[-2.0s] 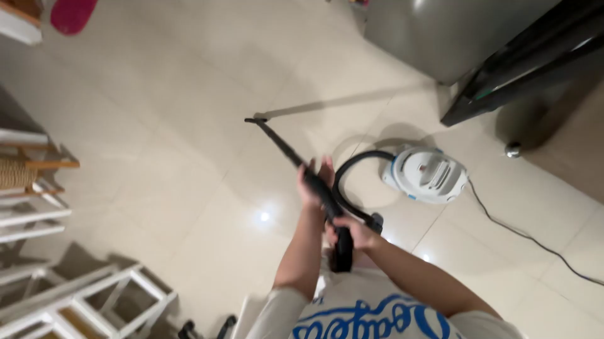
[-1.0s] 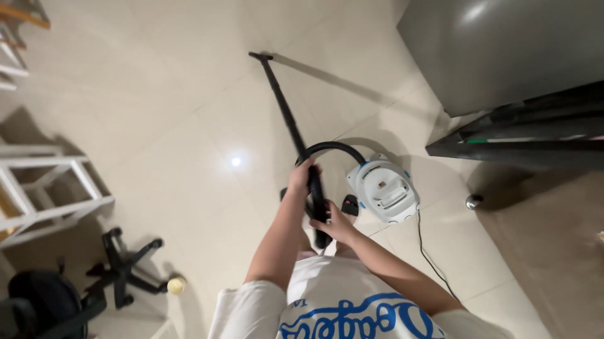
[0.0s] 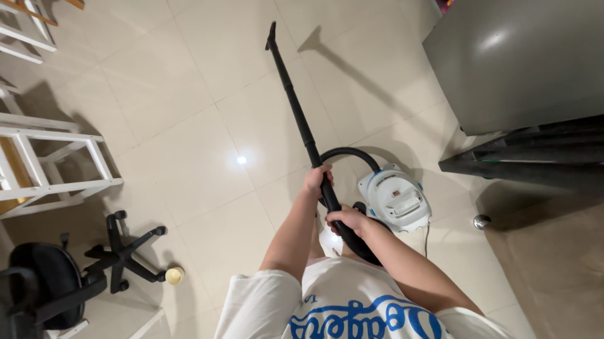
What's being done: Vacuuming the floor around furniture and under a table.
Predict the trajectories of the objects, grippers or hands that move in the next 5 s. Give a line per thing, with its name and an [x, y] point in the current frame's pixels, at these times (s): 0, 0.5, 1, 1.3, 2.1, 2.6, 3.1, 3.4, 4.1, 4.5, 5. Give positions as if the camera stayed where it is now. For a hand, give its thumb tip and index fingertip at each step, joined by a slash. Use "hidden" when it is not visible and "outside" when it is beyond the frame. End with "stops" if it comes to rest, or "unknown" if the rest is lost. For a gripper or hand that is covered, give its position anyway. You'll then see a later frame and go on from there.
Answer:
black vacuum wand with floor nozzle and hose: [302, 124] [291, 92] [288, 110] [275, 110] [287, 130] [277, 139] [258, 147] [234, 107] [231, 76] [238, 64] [225, 32]
white and blue vacuum canister: [396, 199] [396, 199] [396, 199] [396, 199] [396, 199] [393, 203] [378, 183] [363, 149] [349, 76] [337, 54] [337, 60]
left hand: [330, 165]/[328, 170] [321, 146]/[323, 144] [317, 158]/[317, 160] [313, 171]/[312, 175] [316, 191]/[313, 195] [288, 195]/[284, 197] [254, 221]/[242, 196] [230, 170]/[220, 148] [239, 138]/[226, 128] [250, 132]/[235, 114] [242, 67]/[233, 59]
right hand: [326, 218]/[328, 218] [325, 220]/[318, 206] [329, 233]/[314, 216] [322, 241]/[313, 219] [329, 225]/[331, 219] [395, 205]/[399, 210] [384, 179]/[389, 183] [365, 150]/[368, 153] [351, 70]/[353, 74] [333, 49]/[341, 33] [310, 56]/[310, 48]

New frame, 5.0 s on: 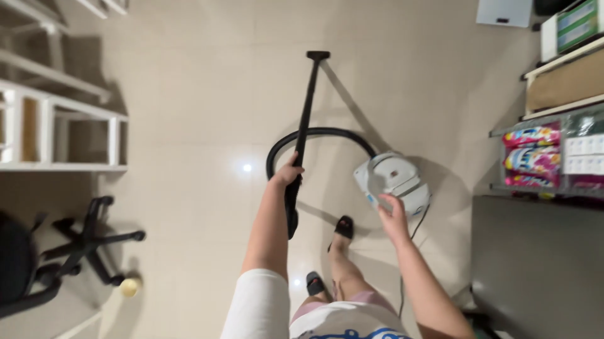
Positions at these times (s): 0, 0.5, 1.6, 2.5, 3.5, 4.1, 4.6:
black vacuum wand with floor nozzle and hose: [304, 127] [256, 270] [284, 169] [330, 126] [344, 10] [319, 70] [366, 45]
left hand: [304, 170]/[298, 152] outside/[237, 315] [283, 228]/[277, 205] [317, 184]/[310, 162] [334, 42]/[330, 26] [270, 128]/[280, 100] [340, 98]/[343, 73]
right hand: [378, 208]/[381, 198] [339, 273]/[342, 261] [373, 189]/[377, 177] [441, 134]/[449, 121] [396, 114]/[403, 101] [415, 83]/[422, 72] [464, 95]/[472, 84]

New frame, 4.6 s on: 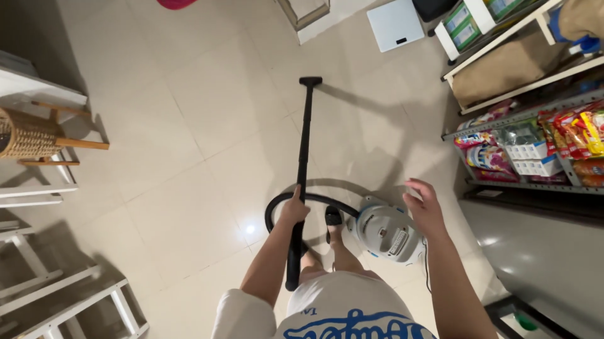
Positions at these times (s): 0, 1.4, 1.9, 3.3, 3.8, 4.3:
black vacuum wand with floor nozzle and hose: [304, 153] [325, 236] [339, 183] [265, 297] [239, 221] [238, 236]
left hand: [305, 211]/[296, 183] [308, 299]/[306, 266] [317, 243]/[318, 214] outside [269, 267]/[254, 256] [259, 275]/[245, 266]
right hand: [405, 197]/[406, 185] [419, 281]/[424, 268] [432, 231]/[438, 219] [318, 243]/[314, 231] [279, 193]/[274, 183] [300, 214]/[294, 203]

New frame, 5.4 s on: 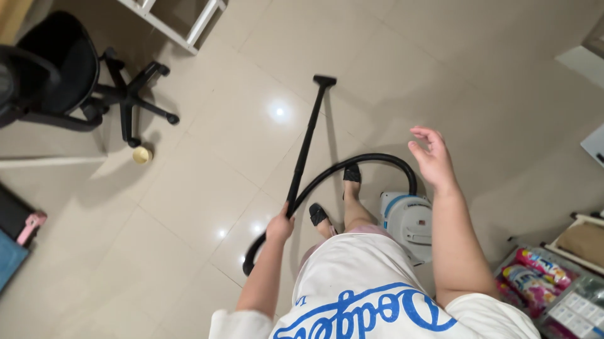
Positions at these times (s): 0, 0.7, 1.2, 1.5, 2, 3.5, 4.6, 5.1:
black vacuum wand with floor nozzle and hose: [304, 155] [293, 147] [258, 241] [261, 235] [286, 228] [363, 114] [341, 92] [280, 104]
left hand: [294, 217]/[285, 200] [283, 201]/[277, 187] [251, 312]/[243, 297] [261, 304]/[252, 290] [273, 300]/[268, 278] [328, 166]/[329, 149] [291, 136]/[300, 118] [229, 151]/[235, 132]
right hand: [410, 143]/[413, 131] [396, 126]/[397, 113] [328, 200]/[327, 188] [337, 203]/[336, 191] [370, 202]/[371, 190] [488, 143]/[497, 133] [471, 123]/[485, 114] [426, 78]/[435, 67]

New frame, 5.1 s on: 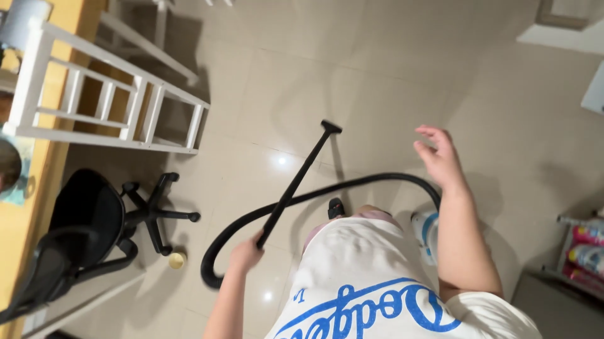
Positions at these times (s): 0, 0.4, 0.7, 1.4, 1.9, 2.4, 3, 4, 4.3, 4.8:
black vacuum wand with floor nozzle and hose: [292, 188] [312, 168] [326, 79] [314, 136] [301, 73] [287, 111] [298, 138] [323, 170] [325, 146] [297, 207]
left hand: [263, 249]/[262, 229] [308, 229]/[299, 215] [332, 113]/[325, 102] [318, 205]/[306, 188] [308, 123]/[298, 114] [288, 168]/[278, 158] [313, 202]/[303, 193] [333, 247]/[324, 225] [331, 207]/[320, 188] [300, 262]/[289, 253]
right hand: [419, 143]/[422, 131] [415, 126]/[415, 114] [464, 97]/[463, 86] [439, 67]/[436, 61] [419, 70]/[419, 63] [393, 72]/[391, 67] [371, 77]/[367, 71] [395, 92]/[389, 85] [404, 103]/[398, 96] [370, 168]/[365, 160]

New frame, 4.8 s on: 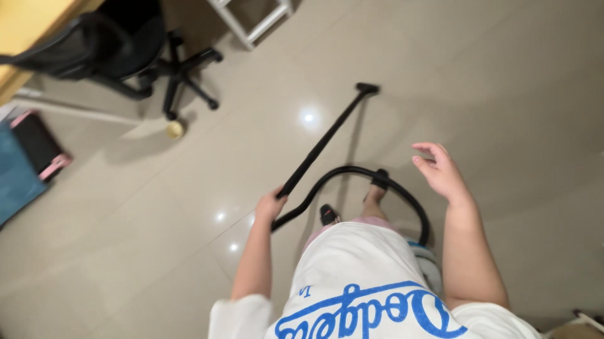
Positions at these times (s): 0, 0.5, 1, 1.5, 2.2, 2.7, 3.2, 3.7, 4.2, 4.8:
black vacuum wand with floor nozzle and hose: [315, 153] [284, 187] [298, 136] [311, 98] [297, 180] [287, 133] [283, 84] [278, 93] [268, 64] [277, 82]
left hand: [287, 198]/[282, 186] [273, 255]/[267, 236] [287, 194]/[280, 178] [298, 155]/[293, 135] [277, 248]/[271, 227] [286, 194]/[279, 180] [287, 134]/[275, 126] [288, 145]/[279, 133] [283, 113]/[273, 99] [280, 149]/[272, 132]
right hand: [414, 158]/[414, 148] [357, 156]/[355, 144] [387, 132]/[386, 124] [393, 110]/[393, 99] [387, 149]/[387, 138] [414, 128]/[414, 119] [420, 71]/[418, 63] [431, 60]/[431, 49] [398, 24]/[397, 16] outside

